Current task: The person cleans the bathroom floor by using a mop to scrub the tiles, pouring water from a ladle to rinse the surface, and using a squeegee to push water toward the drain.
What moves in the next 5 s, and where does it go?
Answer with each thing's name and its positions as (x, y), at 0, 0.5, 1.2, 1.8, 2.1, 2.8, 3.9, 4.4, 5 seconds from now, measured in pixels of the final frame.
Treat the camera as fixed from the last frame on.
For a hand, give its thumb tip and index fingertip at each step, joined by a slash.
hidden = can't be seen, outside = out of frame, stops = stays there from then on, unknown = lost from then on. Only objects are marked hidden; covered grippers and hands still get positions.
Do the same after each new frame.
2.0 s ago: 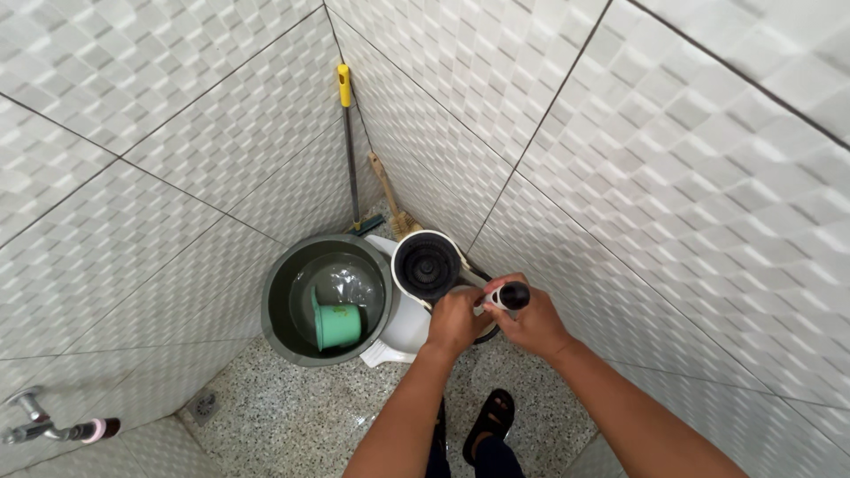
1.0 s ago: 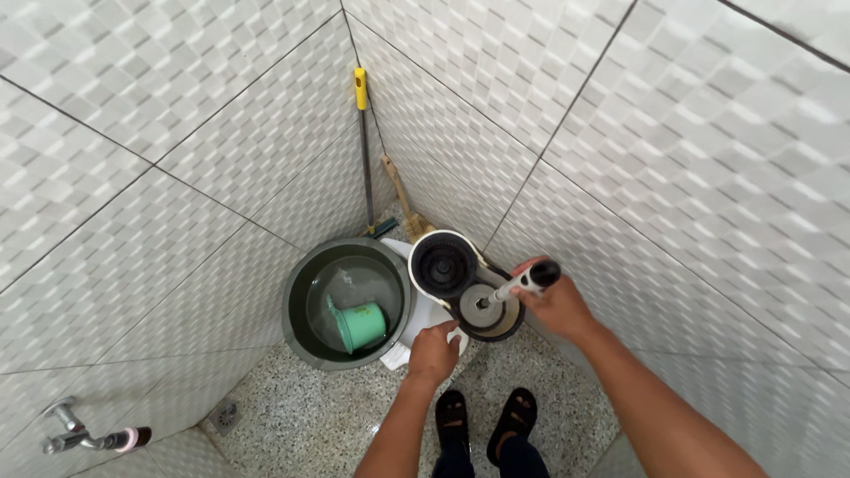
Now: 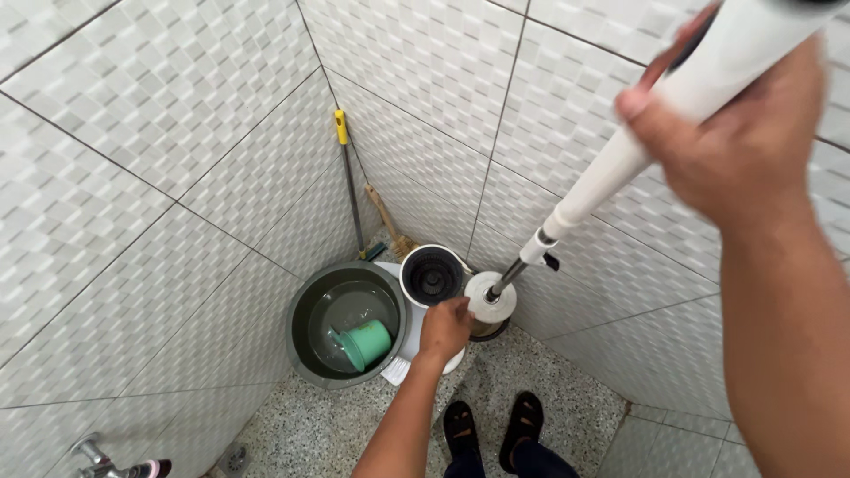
white-handled spin mop: (555, 228) (625, 255) (675, 389) (646, 381) (591, 360) (541, 381) (539, 421) (533, 441) (544, 474)
left hand: (471, 313)/(468, 299) (522, 312)/(515, 304) (542, 319)/(583, 338) (543, 310)/(557, 315) (533, 326)/(530, 325) (468, 424)/(468, 415) (579, 476)/(584, 477) outside outside
right hand: (625, 97)/(664, 68) (770, 53)/(788, 40) (703, 247)/(792, 209) (635, 304)/(682, 276) (583, 343)/(592, 316) (567, 394)/(577, 377) outside outside outside

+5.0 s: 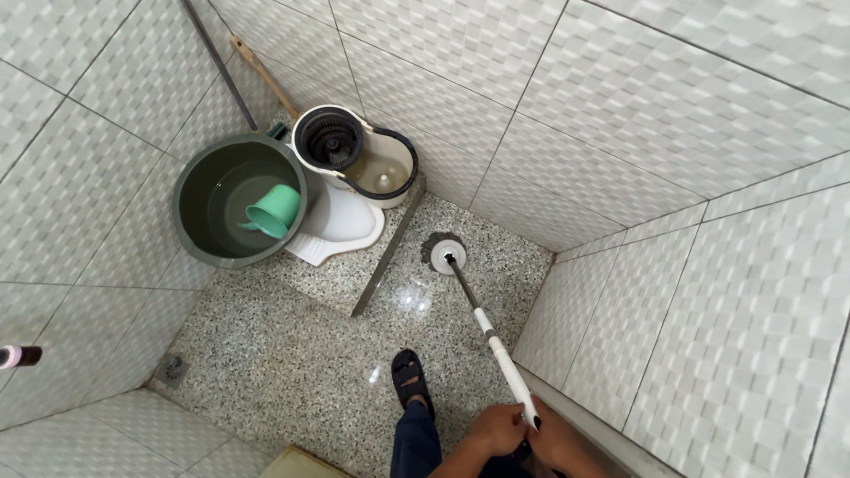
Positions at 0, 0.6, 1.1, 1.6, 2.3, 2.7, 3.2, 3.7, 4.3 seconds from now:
white-handled spin mop: (489, 333) (466, 290) (484, 316) (518, 385) (482, 312) (494, 341) (517, 409) (492, 403) (489, 314)
left hand: (525, 426)/(523, 412) (473, 381)/(474, 370) (480, 383)/(480, 370) (502, 427)/(500, 424) (447, 394)/(448, 389) (446, 401)/(449, 397) (487, 462)/(483, 462) (465, 432)/(468, 425) (437, 382)/(441, 377)
right hand: (524, 421)/(530, 386) (490, 372)/(502, 343) (514, 404)/(524, 371) outside/(559, 436) (500, 388)/(515, 358) (508, 424)/(525, 392) outside/(545, 470) (481, 472)/(505, 447) (471, 387)/(495, 375)

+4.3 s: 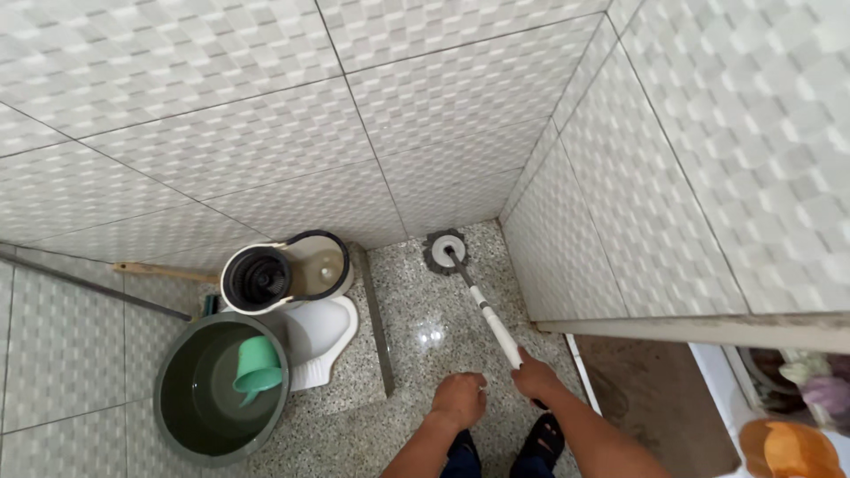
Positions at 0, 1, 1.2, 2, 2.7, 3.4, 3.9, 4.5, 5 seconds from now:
white-handled spin mop: (483, 305) (524, 337) (521, 295) (560, 375) (539, 294) (589, 383) (563, 350) (499, 312) (535, 335)
left hand: (481, 395)/(482, 388) (527, 411)/(529, 405) (525, 398)/(528, 393) (530, 415)/(531, 409) (523, 394)/(524, 387) (535, 418)/(535, 410) (531, 412)/(531, 407) (507, 384)/(506, 384) (560, 402)/(559, 399)
right hand: (512, 374)/(524, 348) (554, 423)/(564, 398) (542, 364)/(556, 343) (594, 465)/(602, 428) (567, 365)/(577, 342) (658, 471)/(647, 428) (636, 434)/(625, 393) (563, 389)/(555, 351) (625, 385)/(600, 352)

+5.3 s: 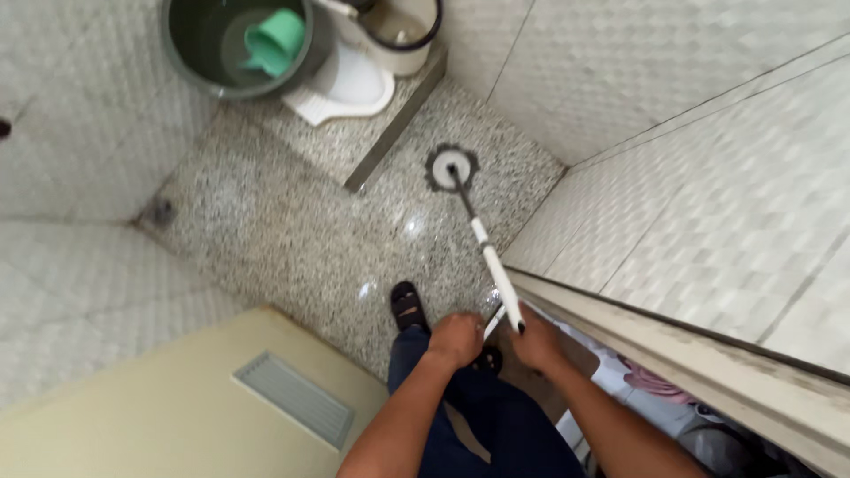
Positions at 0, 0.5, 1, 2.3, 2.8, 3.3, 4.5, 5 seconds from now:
white-handled spin mop: (485, 246) (471, 186) (481, 257) (487, 308) (564, 387) (513, 376) (503, 410) (369, 361)
left hand: (478, 330)/(480, 329) (467, 284)/(469, 279) (485, 334)/(484, 327) (484, 391)/(482, 383) (520, 444)/(517, 433) (527, 462)/(523, 452) outside (453, 454)/(450, 445)
right hand: (510, 331)/(523, 302) (498, 258)/(510, 229) (524, 343)/(529, 304) (564, 386)/(553, 343) (678, 475)/(650, 423) (611, 449)/(586, 406) outside/(569, 435) (454, 400)/(432, 362)

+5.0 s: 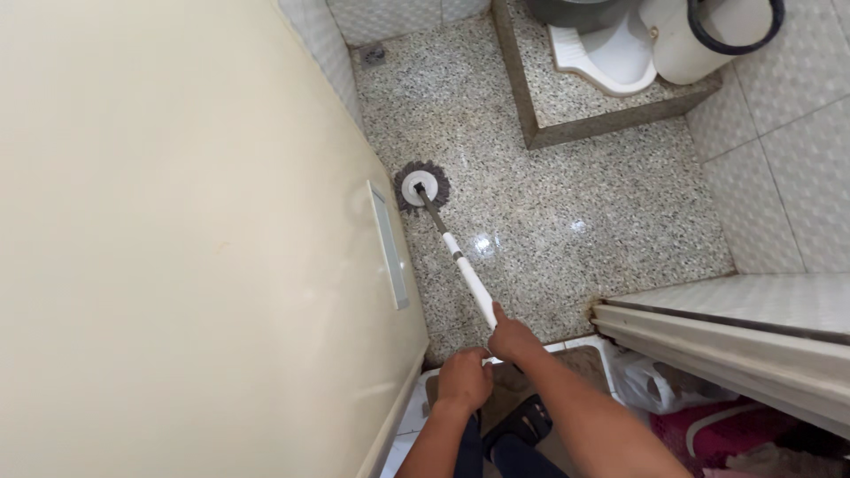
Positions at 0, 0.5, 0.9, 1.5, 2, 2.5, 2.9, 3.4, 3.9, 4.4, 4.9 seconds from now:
white-handled spin mop: (457, 255) (483, 327) (513, 398) (467, 250) (524, 257) (514, 225) (499, 118) (506, 107) (521, 40) outside (550, 11)
left hand: (488, 363)/(488, 356) (471, 388)/(469, 383) (474, 404)/(473, 400) (462, 366)/(461, 358) (491, 345)/(489, 338) (508, 283)/(499, 264) (485, 187)/(480, 169) (471, 153)/(471, 138) (516, 59)/(510, 55) outside outside
right hand: (496, 341)/(500, 301) (552, 418)/(536, 375) outside/(568, 442) (486, 329)/(498, 304) (570, 342)/(571, 330) (547, 313)/(560, 290) (530, 181)/(538, 173) (546, 174)/(549, 154) (560, 93)/(569, 83) (549, 1)/outside (627, 31)/(615, 14)

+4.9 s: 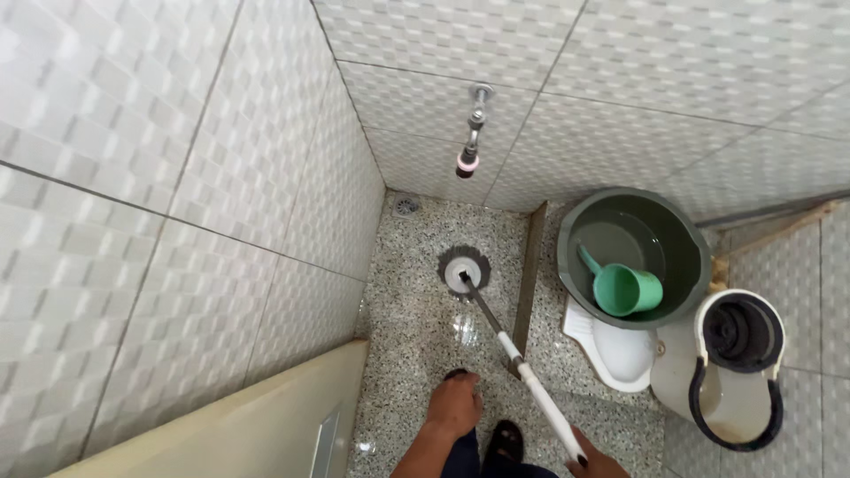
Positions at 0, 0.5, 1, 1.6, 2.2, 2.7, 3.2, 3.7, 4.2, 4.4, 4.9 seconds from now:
white-handled spin mop: (517, 361) (511, 307) (519, 314) (506, 318) (472, 288) (476, 329) (467, 323) (466, 340) (448, 348) (431, 351) (395, 351)
cream door with vent: (252, 428) (252, 428) (252, 428) (252, 428) (252, 428) (65, 449) outside outside outside stops
left hand: (477, 396)/(476, 381) (494, 378)/(491, 364) (494, 373)/(491, 356) (501, 379)/(496, 364) (434, 338)/(431, 328) (331, 319)/(314, 305) (392, 360)/(377, 344) (433, 422)/(421, 415) (440, 424)/(430, 414) (438, 428)/(425, 419) (422, 434)/(414, 427)
right hand: (559, 452)/(566, 410) (565, 384)/(567, 350) (571, 393)/(572, 355) (562, 389)/(562, 357) (512, 352)/(515, 318) (538, 394)/(534, 356) (534, 378)/(525, 341) (540, 385)/(523, 351) (536, 390)/(513, 356) (516, 386)/(492, 352) (463, 379)/(444, 351)

